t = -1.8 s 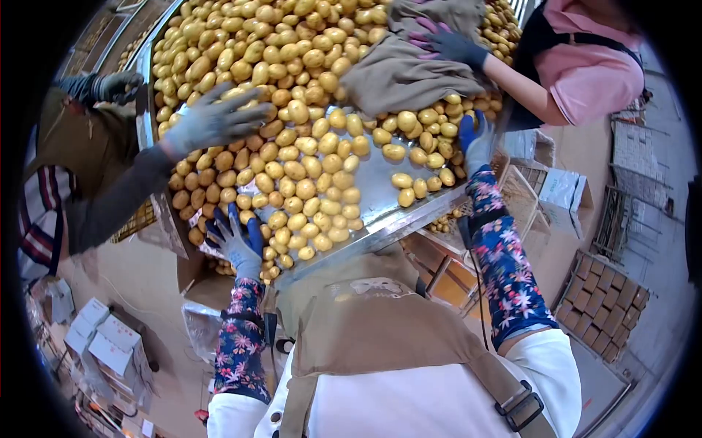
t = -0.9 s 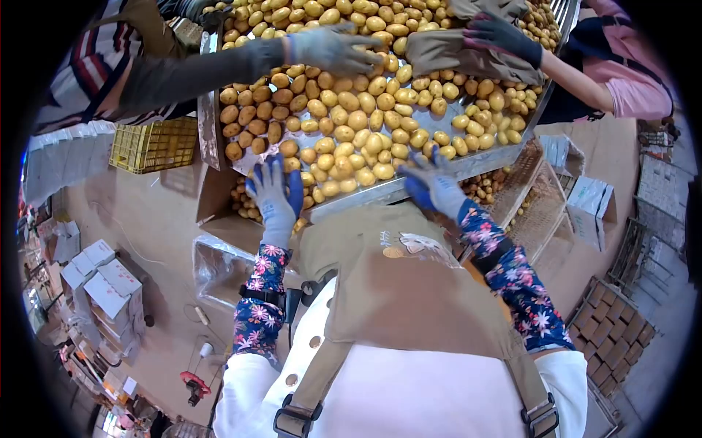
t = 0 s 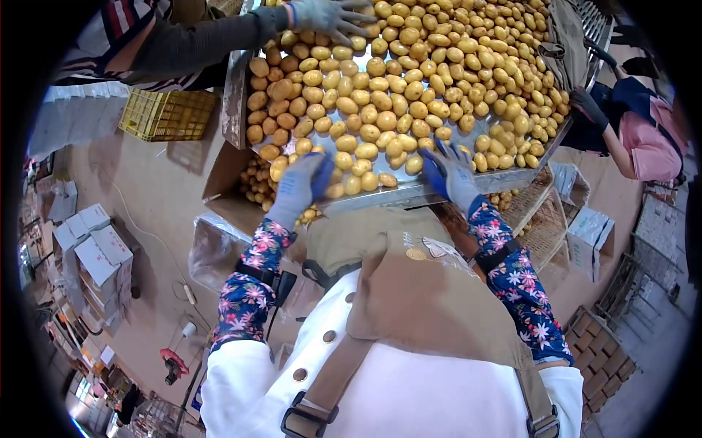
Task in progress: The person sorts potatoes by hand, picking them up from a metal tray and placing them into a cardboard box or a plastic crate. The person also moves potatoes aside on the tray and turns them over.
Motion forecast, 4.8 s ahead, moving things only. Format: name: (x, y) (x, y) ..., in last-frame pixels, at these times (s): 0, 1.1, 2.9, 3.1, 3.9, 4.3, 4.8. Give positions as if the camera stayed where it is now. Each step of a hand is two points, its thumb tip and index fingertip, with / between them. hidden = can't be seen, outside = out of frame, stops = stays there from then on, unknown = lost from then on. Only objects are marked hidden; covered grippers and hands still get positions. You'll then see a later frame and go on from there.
left hand: (327, 165)/(326, 152) (436, 191)/(441, 146) (363, 150)/(362, 125) (391, 168)/(396, 141) (334, 152)/(328, 124) (329, 96)/(303, 74) (332, 158)/(310, 131)
right hand: (426, 164)/(426, 147) (452, 197)/(442, 159) (498, 222)/(502, 211) (436, 181)/(433, 165) (447, 136)/(442, 116) (383, 179)/(370, 162) (382, 186)/(367, 175)

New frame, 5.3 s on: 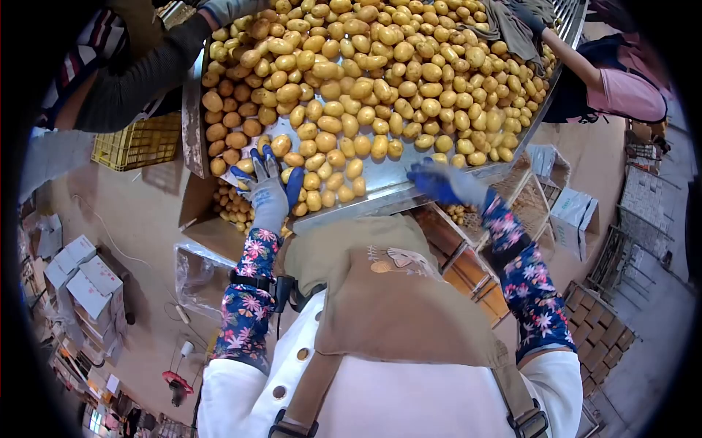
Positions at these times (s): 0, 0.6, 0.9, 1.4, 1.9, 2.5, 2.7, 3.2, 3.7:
small yellow potato: hidden hidden hidden hidden hidden (467, 154) (485, 168) (478, 210) (446, 244)
left hand: (300, 170)/(267, 144) (301, 170)/(265, 144) (304, 166)/(268, 141) (291, 181)/(270, 156) (302, 177)/(273, 158) (341, 203)/(316, 178) unknown
right hand: (431, 165)/(423, 149) (333, 199)/(323, 179) (406, 190)/(400, 171) (378, 176)/(371, 158) (455, 92)/(455, 75) (480, 146)/(452, 137) (496, 172)/(475, 152) (496, 209)/(480, 184) (464, 254)/(453, 215)

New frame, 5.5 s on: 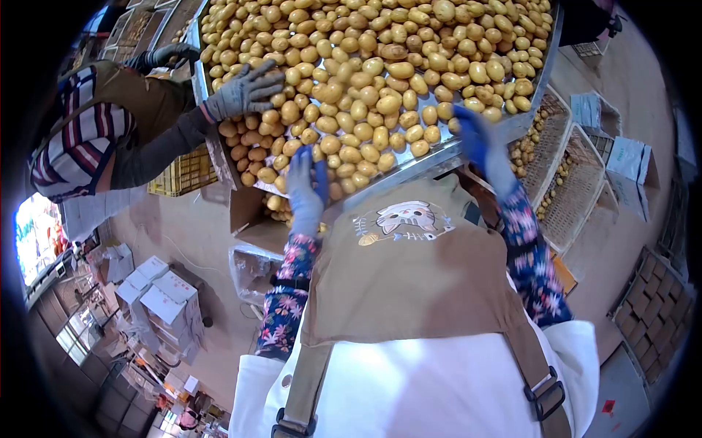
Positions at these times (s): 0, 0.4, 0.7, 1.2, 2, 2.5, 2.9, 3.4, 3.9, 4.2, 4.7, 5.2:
left hand: (323, 163)/(312, 146) (313, 207)/(291, 191) (278, 130)/(250, 127) (321, 181)/(300, 163) (311, 145)/(290, 126) (309, 183)/(288, 168) (287, 96)/(251, 90) (323, 174)/(304, 149) (320, 192)/(318, 175) (319, 131)/(305, 111) (288, 161)/(280, 153) (306, 164)/(283, 147)
right hand: (463, 134)/(461, 115) (382, 141)/(368, 136) (343, 181)/(326, 181) (394, 153)/(383, 145) (331, 172)/(319, 168) (384, 157)/(380, 153) (367, 106)/(348, 84) (423, 129)/(415, 109) (410, 138)/(391, 131) (360, 175)/(349, 171) (376, 118)/(368, 106) (393, 74)/(388, 55)

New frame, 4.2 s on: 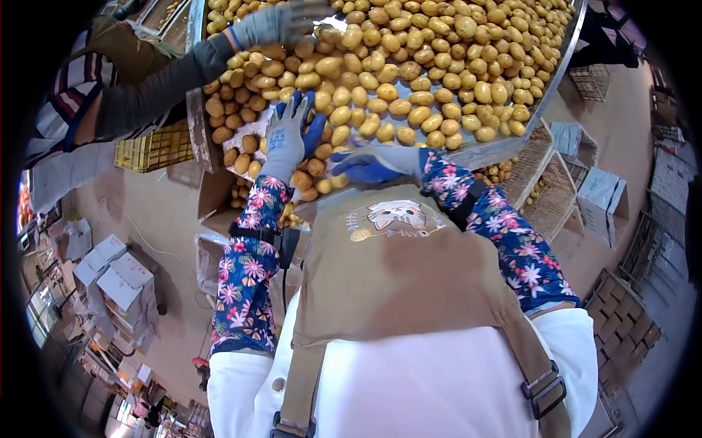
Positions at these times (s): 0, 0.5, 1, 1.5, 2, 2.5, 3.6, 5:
left hand: (317, 121)/(306, 98) (277, 148)/(269, 138) (293, 154)/(272, 133) (345, 164)/(345, 134) (322, 161)/(321, 141) (375, 156)/(376, 129) (315, 170)/(287, 148) (355, 122)/(342, 92)
right hand: (355, 173)/(342, 167) (383, 118)/(376, 104) (404, 77)/(403, 58) (380, 112)/(393, 91) (411, 135)/(408, 120) (414, 157)/(419, 136) (448, 2)/outside (419, 142)/(417, 125)

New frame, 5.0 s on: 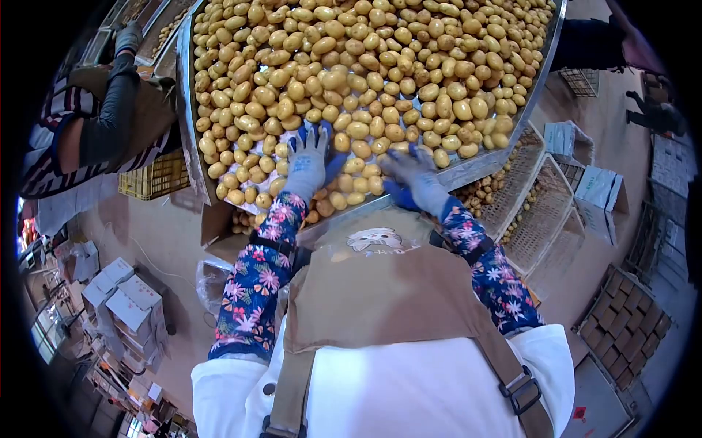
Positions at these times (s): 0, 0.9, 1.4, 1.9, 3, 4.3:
left hand: (338, 152)/(323, 123) (370, 71)/(362, 63) (353, 97)/(357, 85) (307, 160)/(321, 143) (428, 184)/(448, 160) (360, 127)/(370, 112)
right hand: (400, 167)/(397, 150) (419, 117)/(419, 94) (490, 173)/(487, 158) (389, 166)/(380, 157) (419, 168)/(421, 146) (398, 139)/(405, 115)

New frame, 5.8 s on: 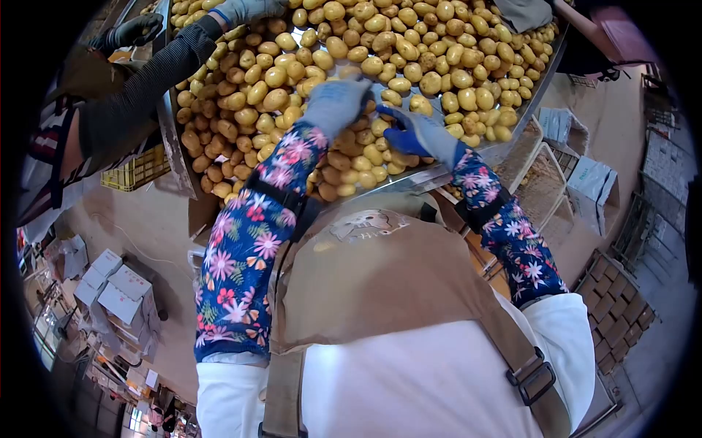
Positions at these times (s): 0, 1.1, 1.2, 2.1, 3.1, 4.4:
left hand: (371, 94)/(366, 81) (446, 153)/(459, 130) (445, 144)/(454, 120) (298, 196)/(284, 167) (278, 202)/(255, 183) (264, 224)/(233, 217)
right hand: (391, 127)/(385, 108) (457, 170)/(447, 144) (468, 163)/(448, 140) (499, 221)/(498, 209) (355, 158)/(339, 149) (362, 156)/(344, 140)

